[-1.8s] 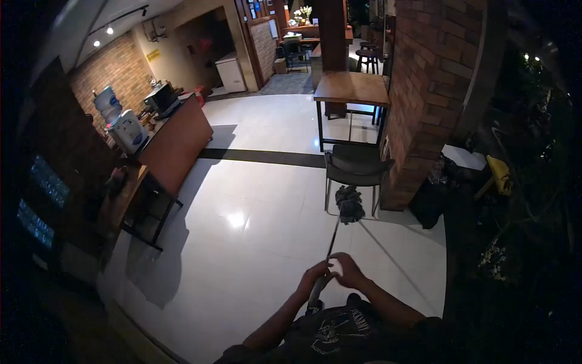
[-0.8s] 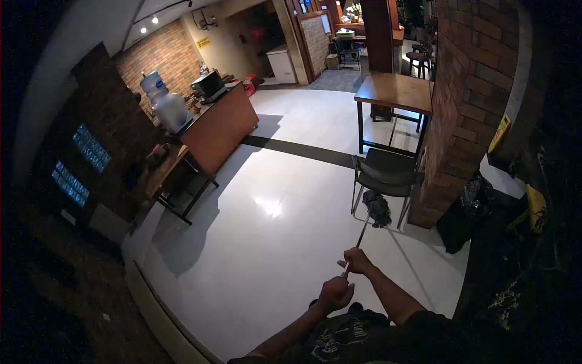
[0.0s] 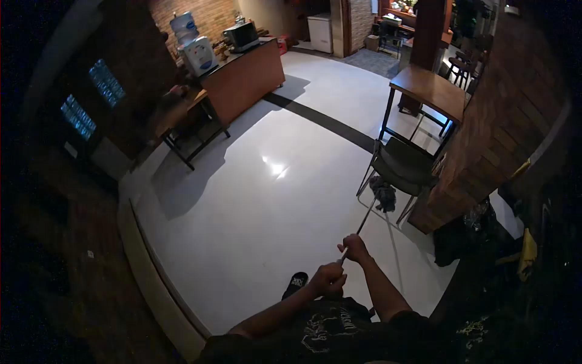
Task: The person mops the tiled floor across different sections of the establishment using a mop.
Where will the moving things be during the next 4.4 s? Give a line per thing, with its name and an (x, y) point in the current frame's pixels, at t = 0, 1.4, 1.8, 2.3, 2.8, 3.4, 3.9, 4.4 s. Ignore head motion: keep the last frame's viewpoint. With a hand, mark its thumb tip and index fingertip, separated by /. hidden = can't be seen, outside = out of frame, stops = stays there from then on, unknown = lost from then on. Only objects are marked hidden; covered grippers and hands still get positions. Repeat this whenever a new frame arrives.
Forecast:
string mop with metal handle: (365, 219) (281, 232) (208, 216) (199, 210) (220, 172) (225, 172) (230, 193) (221, 189)
left hand: (345, 277)/(333, 280) (236, 274)/(231, 277) (192, 288)/(182, 289) (192, 254)/(183, 259) (219, 197)/(214, 202) (216, 204)/(217, 211) (239, 225)/(247, 228) (242, 211)/(242, 211)
right hand: (338, 246)/(346, 248) (274, 242)/(286, 248) (217, 234)/(225, 239) (211, 235)/(218, 236) (228, 200)/(232, 198) (229, 208)/(232, 202) (248, 234)/(246, 229) (244, 220)/(234, 217)

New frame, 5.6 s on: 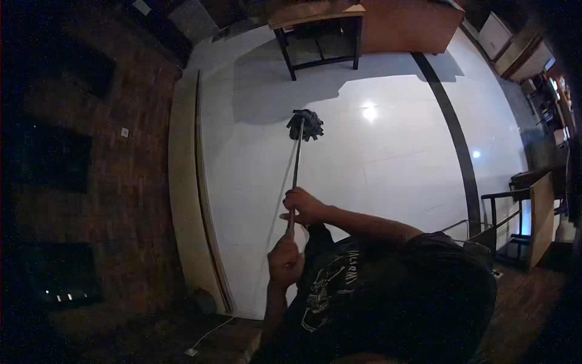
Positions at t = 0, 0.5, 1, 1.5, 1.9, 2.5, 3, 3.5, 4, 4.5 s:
string mop with metal handle: (297, 164) (277, 140) (287, 113) (311, 67) (337, 49) (330, 43) (323, 43) (344, 49) (361, 67) (439, 49)
left hand: (299, 251)/(296, 255) (276, 208)/(270, 211) (281, 182)/(273, 181) (315, 101)/(306, 101) (341, 86)/(334, 81) (331, 83)/(326, 75) (309, 82)/(305, 76) (325, 59)/(339, 49) (371, 105)/(373, 104) (445, 85)/(445, 87)
right hand: (283, 218)/(293, 209) (271, 180)/(277, 176) (277, 152)/(283, 150) (299, 96)/(306, 97) (325, 80)/(329, 80) (325, 68)/(329, 70) (316, 70)/(319, 71) (347, 66)/(349, 66) (376, 69)/(374, 72) (462, 59)/(470, 71)

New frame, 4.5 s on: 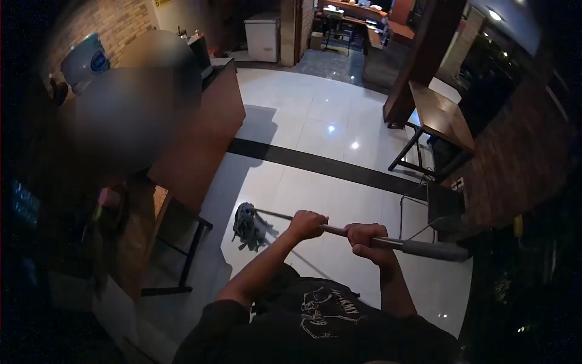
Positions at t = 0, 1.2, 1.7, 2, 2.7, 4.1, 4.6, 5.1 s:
string mop with metal handle: (289, 217) (342, 110) (331, 89) (322, 88) (309, 66) (358, 50) (366, 44) (384, 50)
left hand: (322, 226)/(323, 225) (335, 130)/(326, 131) (311, 98)/(308, 104) (308, 103)/(304, 106) (278, 69)/(274, 70) (334, 46)/(339, 46) (347, 39)/(349, 39) (364, 41)/(367, 42)
right hand: (350, 251)/(366, 249) (325, 127)/(330, 130) (304, 109)/(309, 108) (307, 114)/(304, 110) (283, 75)/(282, 74) (342, 54)/(343, 53) (347, 48)/(351, 50) (367, 51)/(369, 54)

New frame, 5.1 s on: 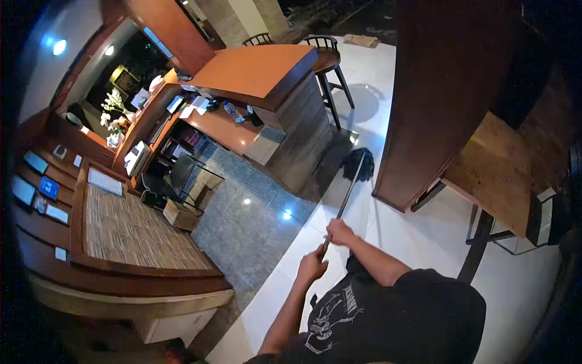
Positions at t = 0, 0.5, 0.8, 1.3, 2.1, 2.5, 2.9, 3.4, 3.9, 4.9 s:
string mop with metal handle: (348, 195) (348, 152) (346, 128) (317, 99) (358, 69) (365, 50) (377, 50) (371, 37) (397, 36) (410, 43)
left hand: (327, 262)/(322, 245) (327, 210)/(323, 211) (335, 163)/(328, 165) (288, 130)/(280, 130) (335, 78)/(330, 81) (346, 53)/(340, 55) (365, 55)/(360, 56) (353, 41)/(349, 39) (385, 37)/(383, 36) (399, 42)/(400, 43)
right hand: (325, 237)/(331, 234) (328, 198)/(331, 199) (335, 159)/(339, 161) (300, 130)/(309, 134) (343, 92)/(344, 94) (350, 67)/(353, 70) (367, 66)/(370, 69) (357, 49)/(362, 52) (388, 48)/(390, 49) (404, 57)/(406, 57)

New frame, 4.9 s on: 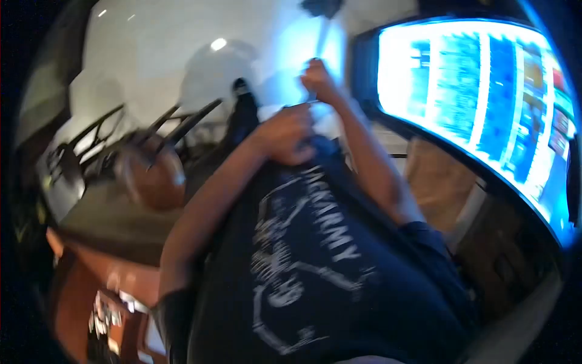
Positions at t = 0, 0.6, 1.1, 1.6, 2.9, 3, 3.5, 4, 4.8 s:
string mop with metal handle: (322, 41) outside outside outside hidden hidden hidden hidden hidden
left hand: (306, 150)/(305, 141) (88, 57)/(97, 50) outside outside unknown
right hand: (304, 85)/(309, 87) (174, 8)/(191, 14) outside outside outside outside (98, 4)/(89, 3) unknown

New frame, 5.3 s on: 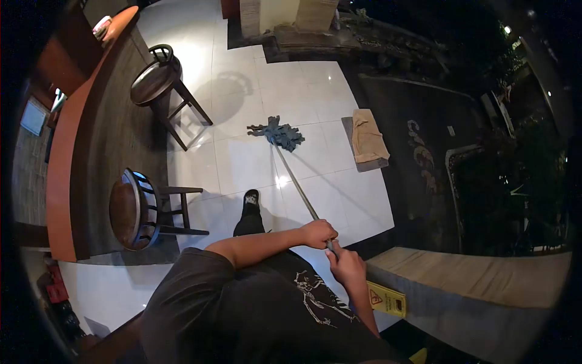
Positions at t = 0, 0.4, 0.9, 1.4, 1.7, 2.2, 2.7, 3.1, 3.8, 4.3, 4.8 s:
string mop with metal handle: (296, 185) (270, 126) (254, 86) (260, 51) (260, 36) (253, 15) (251, 8) (256, 6) (250, 12) (251, 8) (229, 3)
left hand: (324, 242)/(328, 239) (298, 179)/(302, 176) (274, 132)/(276, 131) (275, 83)/(276, 82) (273, 62)/(273, 61) (262, 32)/(262, 32) (258, 21)/(257, 20) (271, 20)/(271, 21) (258, 27)/(259, 26) (268, 22)/(268, 22) (240, 12)/(239, 11)
right hand: (328, 254)/(335, 242) (293, 180)/(302, 167) (264, 123)/(272, 114) (271, 72)/(276, 69) (270, 49)/(274, 48) (258, 21)/(262, 22) (254, 12)/(257, 13) outside/(270, 1) (258, 16)/(259, 19) (267, 7)/(267, 9) (235, 3)/(239, 6)

